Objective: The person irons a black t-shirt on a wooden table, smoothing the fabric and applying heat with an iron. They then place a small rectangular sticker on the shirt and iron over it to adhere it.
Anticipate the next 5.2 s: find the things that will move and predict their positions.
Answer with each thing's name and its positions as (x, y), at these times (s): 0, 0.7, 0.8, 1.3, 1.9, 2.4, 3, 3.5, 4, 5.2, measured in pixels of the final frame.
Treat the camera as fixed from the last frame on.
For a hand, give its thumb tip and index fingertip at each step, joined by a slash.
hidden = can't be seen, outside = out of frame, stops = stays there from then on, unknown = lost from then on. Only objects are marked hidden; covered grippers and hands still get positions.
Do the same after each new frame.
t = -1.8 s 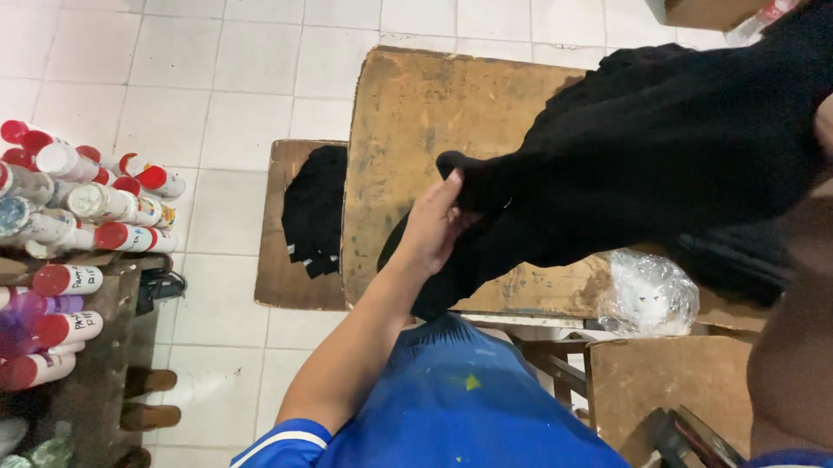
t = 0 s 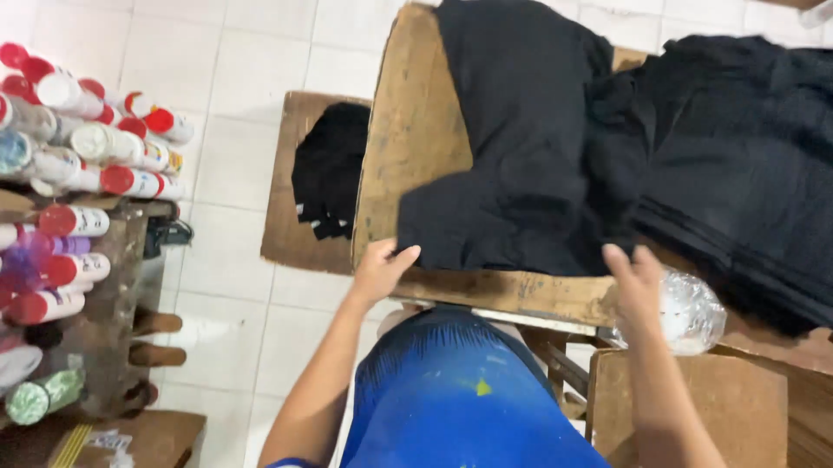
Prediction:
black t-shirt: (534, 149) (534, 161) (537, 154) (544, 153) (543, 147) (545, 153) (546, 159) (548, 169) (538, 184) (538, 182)
left hand: (414, 252)/(407, 260) (420, 236)/(414, 234) (423, 223)/(416, 217) (415, 209)/(409, 214) (421, 200)/(417, 204) (416, 202)/(404, 177) (443, 221)/(440, 187) (450, 237)/(450, 200) (451, 275)/(465, 239) (463, 255)/(471, 218)
right hand: (613, 250)/(624, 265) (564, 255)/(576, 240) (531, 238)/(531, 227) (478, 192)/(481, 180) (451, 234)/(442, 208) (444, 250)/(428, 218) (457, 240)/(450, 202) (504, 290)/(495, 269) (510, 295)/(498, 284) (495, 277)/(486, 252)

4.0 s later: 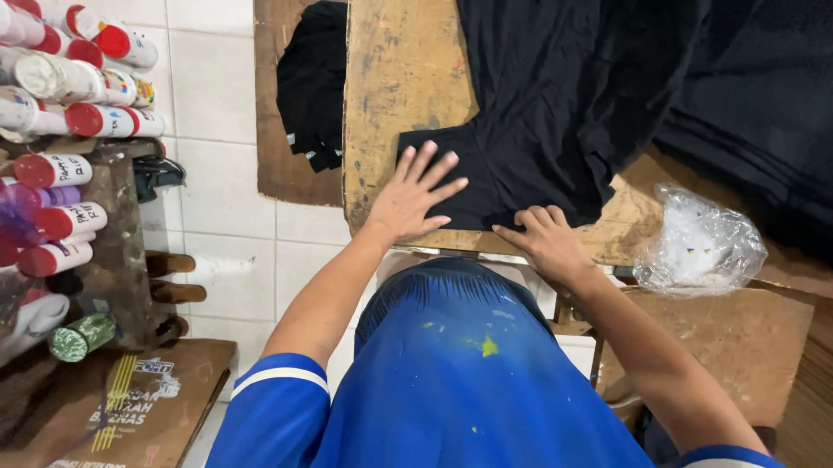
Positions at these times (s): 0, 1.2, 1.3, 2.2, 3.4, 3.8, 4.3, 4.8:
black electric iron: hidden (694, 394) (694, 394) (694, 394) (704, 406) (709, 414) (628, 355) (406, 205)
left hand: (448, 222)/(463, 180) (462, 200)/(470, 156) (448, 185)/(445, 139) (435, 188)/(431, 133) (469, 267)/(496, 233) (448, 285)/(472, 253) (408, 263)/(409, 222) (383, 255)/(391, 221)
right hand: (515, 240)/(502, 228) (498, 223)/(487, 195) (471, 195)/(462, 162) (434, 176)/(437, 134) (666, 415)/(680, 425) (691, 415)/(704, 422) (629, 328)/(618, 340) (418, 212)/(446, 220)

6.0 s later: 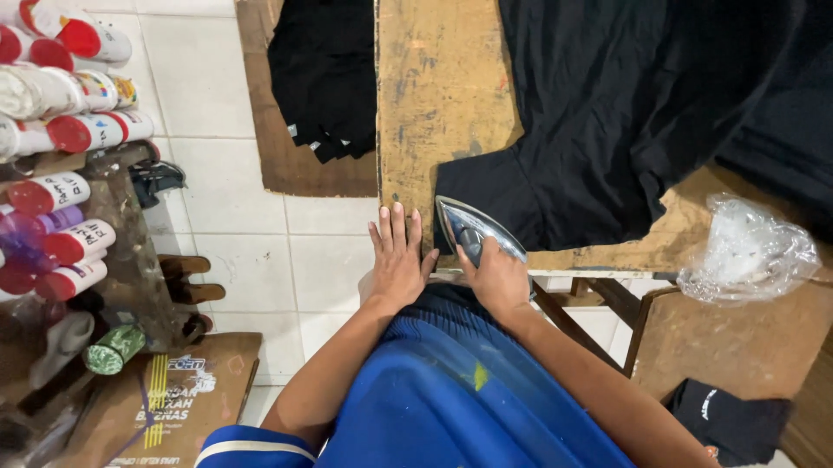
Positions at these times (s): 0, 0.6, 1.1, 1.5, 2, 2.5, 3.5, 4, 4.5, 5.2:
black t-shirt: (618, 110) (618, 110) (618, 110) (581, 152) (593, 135) (575, 91) outside outside outside (691, 103)
black electric iron: (475, 231) (505, 299) (708, 399) (785, 431) (747, 423) (724, 410) stops
left hand: (440, 252)/(417, 212) (443, 263)/(419, 220) (447, 285)/(436, 264) (448, 263)/(444, 259) (455, 267)/(453, 269) (467, 250)/(453, 241) unknown
right hand: (457, 253)/(488, 256) (484, 282)/(512, 282) (737, 383)/(717, 380) (793, 443)/(775, 416) (725, 426)/(715, 426) (633, 221)/(668, 212) unknown

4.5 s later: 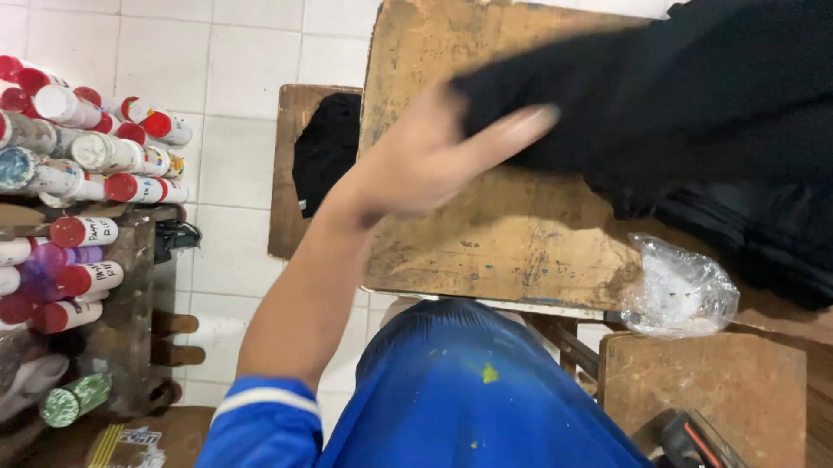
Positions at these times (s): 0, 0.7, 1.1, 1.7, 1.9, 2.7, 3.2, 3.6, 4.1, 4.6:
black t-shirt: (677, 97) (601, 160) (592, 162) (588, 159) (582, 164) (578, 158) (587, 157) (589, 159) (584, 152) (581, 152)
left hand: (549, 119)/(590, 72) (412, 218)/(399, 200) (411, 231)/(393, 220) (384, 197)/(393, 181) (385, 193)/(391, 189) (380, 185)/(378, 179) (400, 207)/(392, 208) (398, 203)/(392, 207) (404, 205)/(410, 198) (401, 193)/(394, 212)
right hand: (773, 111)/(790, 152) (556, 177)/(560, 165) (558, 180)/(573, 195) (500, 151)/(495, 133) (500, 148)/(505, 140) (480, 197)/(477, 175) (550, 183)/(573, 189) (564, 177)/(566, 177) (544, 169)/(547, 162) (548, 159)/(551, 144)

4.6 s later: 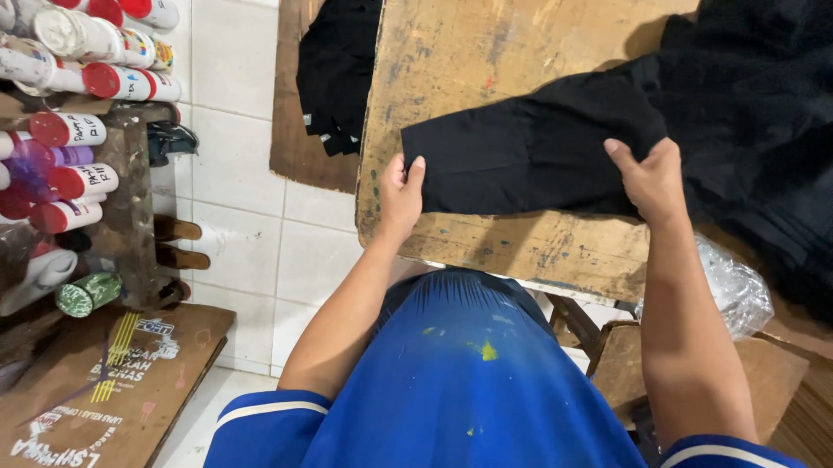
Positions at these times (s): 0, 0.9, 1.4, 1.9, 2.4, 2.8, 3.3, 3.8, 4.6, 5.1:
left hand: (419, 158)/(408, 180) (439, 178)/(405, 134) (475, 194)/(489, 129) (452, 218)/(450, 165) (431, 187)/(423, 153) (429, 189)/(432, 183) (425, 179)/(439, 168) (444, 183)/(449, 182) (437, 196)/(435, 180) (427, 201)/(435, 171)
right hand: (608, 140)/(617, 119) (629, 164)/(664, 134) (484, 223)/(481, 188) (473, 208)/(473, 168) (468, 193)/(465, 159) (430, 180)/(445, 174) (452, 183)/(455, 177) (490, 177)/(481, 158) (484, 191)/(477, 157) (463, 201)/(454, 164)

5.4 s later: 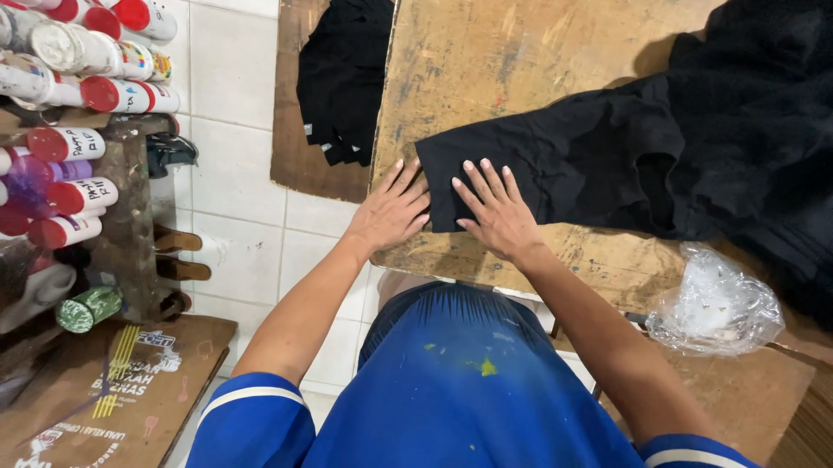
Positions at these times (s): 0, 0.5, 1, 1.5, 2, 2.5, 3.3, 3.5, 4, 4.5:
left hand: (432, 219)/(440, 190) (446, 211)/(445, 171) (448, 216)/(443, 165) (444, 186)/(439, 137) (438, 218)/(415, 161) (441, 239)/(433, 194) (447, 236)/(442, 192) (450, 240)/(443, 191) (495, 233)/(493, 182) (462, 326)/(477, 309)
right hand: (457, 222)/(450, 181) (459, 222)/(450, 183) (465, 190)/(468, 143) (458, 205)/(467, 149) (449, 219)/(440, 175) (443, 223)/(431, 187) (517, 306)/(528, 274) (526, 333)/(536, 311) (537, 368)/(551, 351) (540, 375)/(549, 358)

